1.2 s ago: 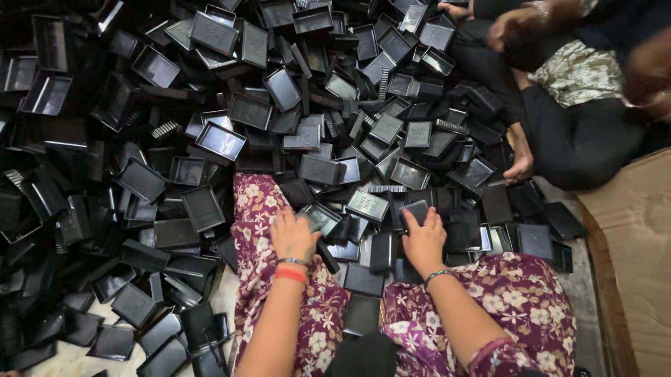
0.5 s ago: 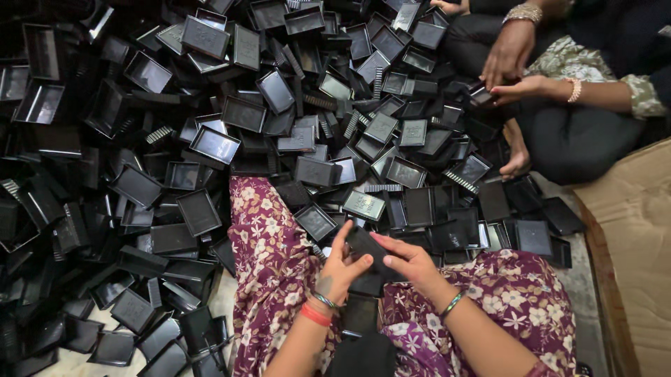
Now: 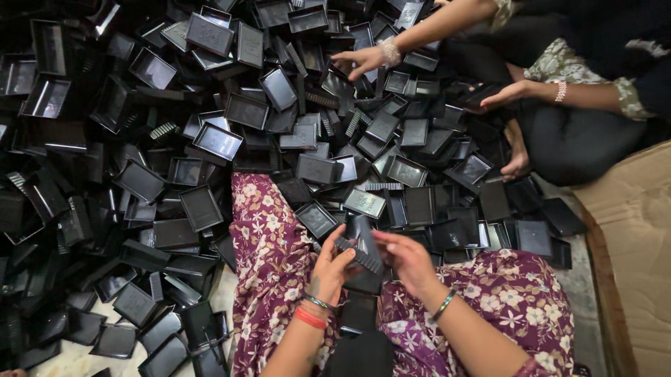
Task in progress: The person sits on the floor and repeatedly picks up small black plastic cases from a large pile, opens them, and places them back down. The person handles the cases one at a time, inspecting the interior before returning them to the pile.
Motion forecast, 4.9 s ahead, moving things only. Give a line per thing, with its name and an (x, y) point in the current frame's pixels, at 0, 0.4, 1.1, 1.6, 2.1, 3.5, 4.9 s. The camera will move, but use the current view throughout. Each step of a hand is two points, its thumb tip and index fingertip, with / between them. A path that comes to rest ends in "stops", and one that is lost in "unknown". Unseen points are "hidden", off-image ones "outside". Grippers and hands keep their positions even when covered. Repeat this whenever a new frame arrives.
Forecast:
black plastic case: (362, 244) (370, 243) (361, 270) (392, 290) stops
black plastic case: hidden hidden hidden hidden (352, 242) (335, 224) (369, 208)
left hand: (352, 254)/(343, 228) (355, 259)/(343, 228) (355, 273)/(353, 269) (346, 254)/(345, 247) (353, 260)/(338, 230) (306, 219)/(334, 201) (357, 226)/(359, 197)
right hand: (389, 248)/(376, 235) (391, 248)/(384, 231) (377, 268)/(373, 249) (407, 226)/(402, 224) (375, 247)/(386, 228) (392, 179)/(388, 166) (394, 226)/(391, 207)

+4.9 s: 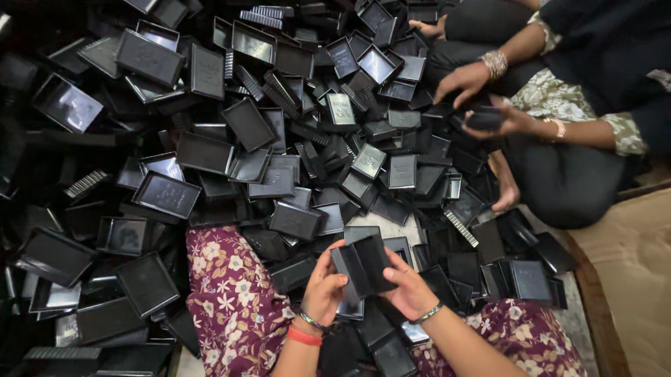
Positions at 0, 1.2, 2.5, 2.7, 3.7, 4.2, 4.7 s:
black plastic case: (362, 267) (331, 353) (341, 340) stops
black plastic case: hidden hidden (364, 276) (368, 268) (366, 281) (345, 331) (371, 374)
left hand: (345, 280)/(343, 242) (353, 301)/(358, 306) (305, 272)/(283, 245) (337, 284)/(306, 246) (373, 298)/(345, 268) (343, 316)/(331, 315) (334, 262)/(331, 254)
right hand: (384, 273)/(377, 248) (387, 314)/(373, 320) (370, 296)/(354, 261) (365, 288)/(368, 251) (377, 270)/(366, 260) (368, 329)/(348, 315) (369, 280)/(361, 270)

